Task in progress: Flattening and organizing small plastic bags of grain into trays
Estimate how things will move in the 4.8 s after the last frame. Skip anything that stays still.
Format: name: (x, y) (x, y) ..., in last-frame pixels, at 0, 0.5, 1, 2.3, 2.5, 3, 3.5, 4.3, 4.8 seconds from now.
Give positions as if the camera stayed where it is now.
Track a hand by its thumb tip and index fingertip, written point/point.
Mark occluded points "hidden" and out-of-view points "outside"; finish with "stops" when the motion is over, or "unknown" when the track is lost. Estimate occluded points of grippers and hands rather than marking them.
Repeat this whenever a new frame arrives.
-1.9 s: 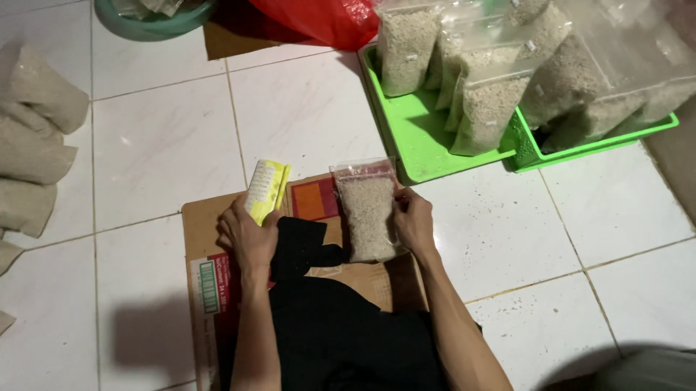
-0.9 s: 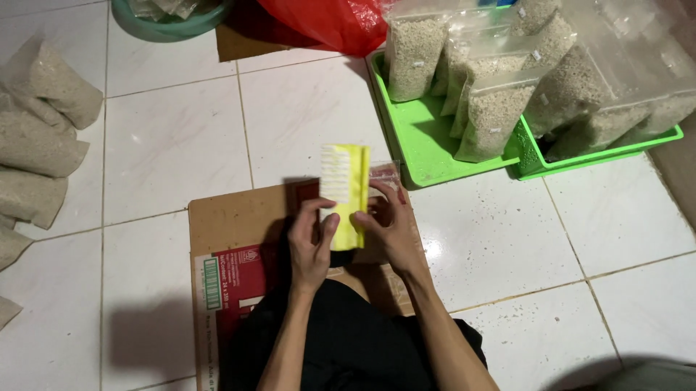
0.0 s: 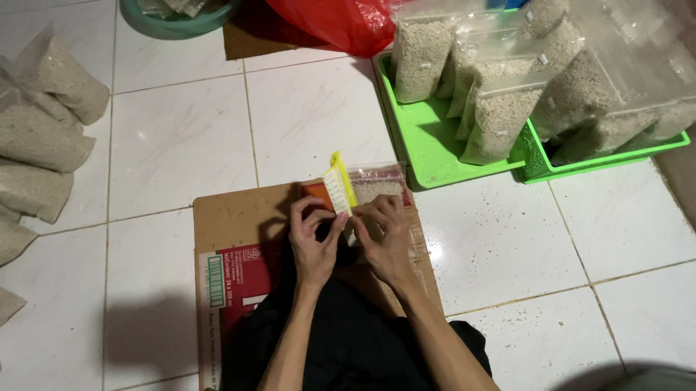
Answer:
yellow sticker label sheet: (340, 192) (343, 198) (345, 203) (364, 197) (365, 197) (369, 197) (370, 199) (413, 180) (426, 179)
left hand: (348, 214)/(322, 202) (348, 218)/(323, 201) (336, 214)/(321, 201) (345, 210)/(345, 204) (346, 210)/(347, 205) (350, 211)/(350, 204) (349, 211)/(352, 209) (358, 208)/(360, 213) (369, 212)/(367, 214)
right hand: (349, 217)/(348, 213) (351, 217)/(350, 219) (363, 210)/(369, 194) (356, 221)/(359, 218) (357, 221)/(358, 217) (360, 222)/(362, 217) (365, 222)/(366, 217) (412, 193)/(415, 186) (430, 190)/(432, 190)

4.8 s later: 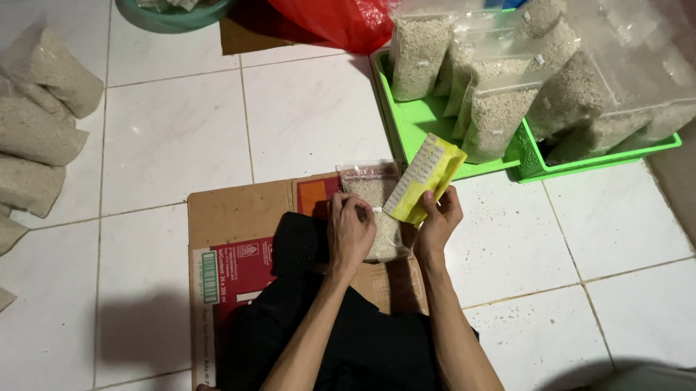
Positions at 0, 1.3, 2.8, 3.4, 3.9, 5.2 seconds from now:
yellow sticker label sheet: (424, 179) (426, 184) (433, 182) (358, 173) (275, 195) (275, 195)
black cloth: (300, 241) (300, 241) (300, 241) (275, 232) (251, 222) (293, 238)
left hand: (368, 212)/(366, 213) (371, 214)/(366, 216) (372, 211)/(360, 206) (295, 235)/(285, 220) (272, 228)/(262, 215) (344, 249)/(362, 216)
right hand: (428, 189)/(430, 190) (428, 192)/(431, 192) (435, 191)/(437, 190) (351, 198)/(367, 170) (384, 201)/(397, 187) (365, 209)/(380, 198)

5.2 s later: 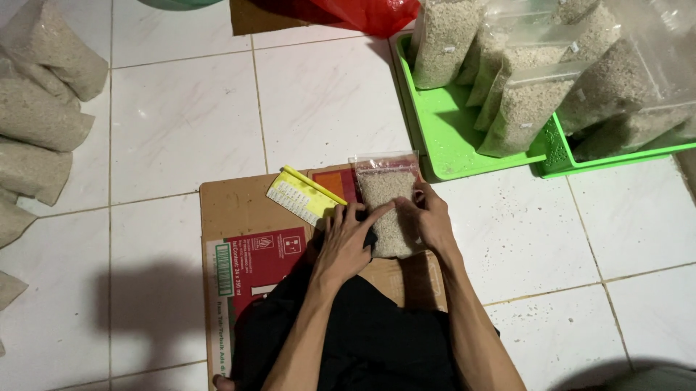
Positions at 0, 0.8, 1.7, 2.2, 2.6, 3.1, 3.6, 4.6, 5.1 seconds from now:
yellow sticker label sheet: (306, 198) (306, 198) (306, 198) (306, 198) (306, 198) (306, 198) (306, 198) (306, 198) (286, 197)
small zip bag of grain: (390, 206) (390, 206) (388, 207) (407, 184) (457, 53) (454, 61) (450, 53) (457, 62) (457, 62)
black cloth: (324, 239) (324, 235) (341, 218) (343, 215) (341, 214) (339, 211) (339, 214) (408, 200) (353, 214)
left hand: (364, 244)/(383, 211) (363, 243)/(381, 207) (342, 214)/(336, 190) (342, 209)/(335, 186) (344, 207)/(333, 185) (344, 206)/(334, 186) (342, 210)/(332, 190) (360, 228)/(345, 194) (328, 223)/(326, 209)
right hand: (388, 203)/(402, 192) (395, 205)/(402, 191) (374, 211)/(402, 194) (401, 196)/(437, 169) (446, 80)/(473, 46) (445, 76)/(476, 68) (428, 105)/(474, 70) (407, 195)/(415, 172) (362, 244)/(354, 216)

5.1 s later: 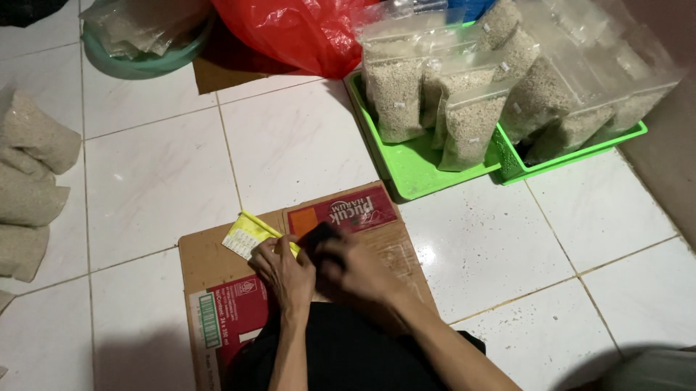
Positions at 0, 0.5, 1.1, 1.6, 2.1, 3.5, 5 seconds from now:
black cloth: (323, 245) (397, 207) (360, 272) (448, 216) (323, 239) (390, 199) hidden
left hand: (301, 257)/(297, 244) (291, 251)/(284, 244) (317, 241)/(315, 228) (334, 249)/(334, 228) (293, 231)/(287, 220) (361, 234)/(388, 199) outside
right hand: (334, 273)/(324, 247) (406, 239)/(405, 207) (376, 322)/(353, 287) (441, 242)/(437, 216) (341, 244)/(338, 239) (394, 210)/(409, 172) unknown

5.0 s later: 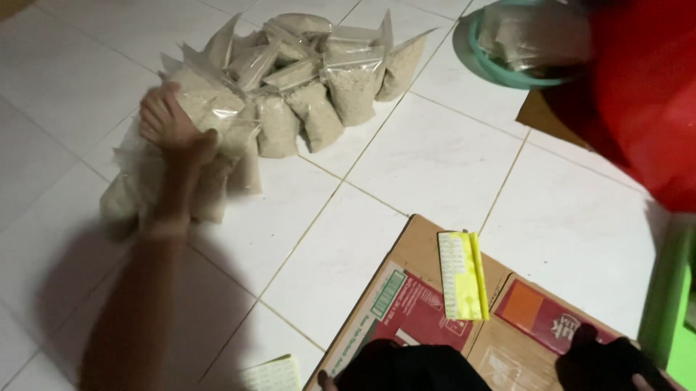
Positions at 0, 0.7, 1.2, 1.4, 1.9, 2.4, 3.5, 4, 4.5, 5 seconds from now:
black cloth: hidden hidden (605, 347) (614, 371) outside outside outside (630, 345) (619, 370) (624, 335)
small zip bag of grain: (198, 100) (202, 98) (291, 138) (388, 184) (625, 339) outside (590, 384) outside (617, 372) (587, 389)
left hand: (209, 127)/(172, 86) (209, 122)/(179, 79) (303, 179)/(268, 135) (393, 213)/(364, 161) (621, 377)/(595, 300) outside/(640, 367) (543, 357)/(548, 344) (581, 367)/(573, 349) (547, 359)/(545, 334) (567, 365)/(563, 348)

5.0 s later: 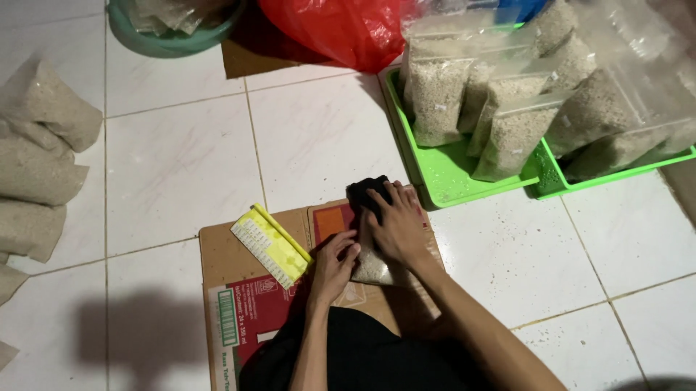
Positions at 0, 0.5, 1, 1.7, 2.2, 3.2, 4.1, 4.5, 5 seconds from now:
black cloth: (370, 195) (387, 234) (374, 204) (383, 200) (411, 236) (304, 233) (358, 243) (390, 216) (396, 214)
small zip bag of grain: (377, 250) (381, 223) (385, 234) (385, 234) (385, 234) (385, 220) (408, 227) (405, 224) (458, 208)
left hand: (358, 246)/(355, 234) (359, 247)/(358, 233) (354, 251)/(354, 237) (350, 250)/(352, 242) (355, 236)/(357, 235) (305, 223)/(270, 233) (360, 237)/(335, 233) (389, 250)/(388, 225) (382, 241)/(382, 216)
right hand: (368, 216)/(368, 193) (376, 262)/(383, 226) (364, 232)/(367, 201) (359, 222)/(370, 193) (421, 245)/(419, 219) (358, 251)/(387, 205) (434, 236)/(431, 206) (399, 229)/(416, 194) (435, 218)/(483, 200)

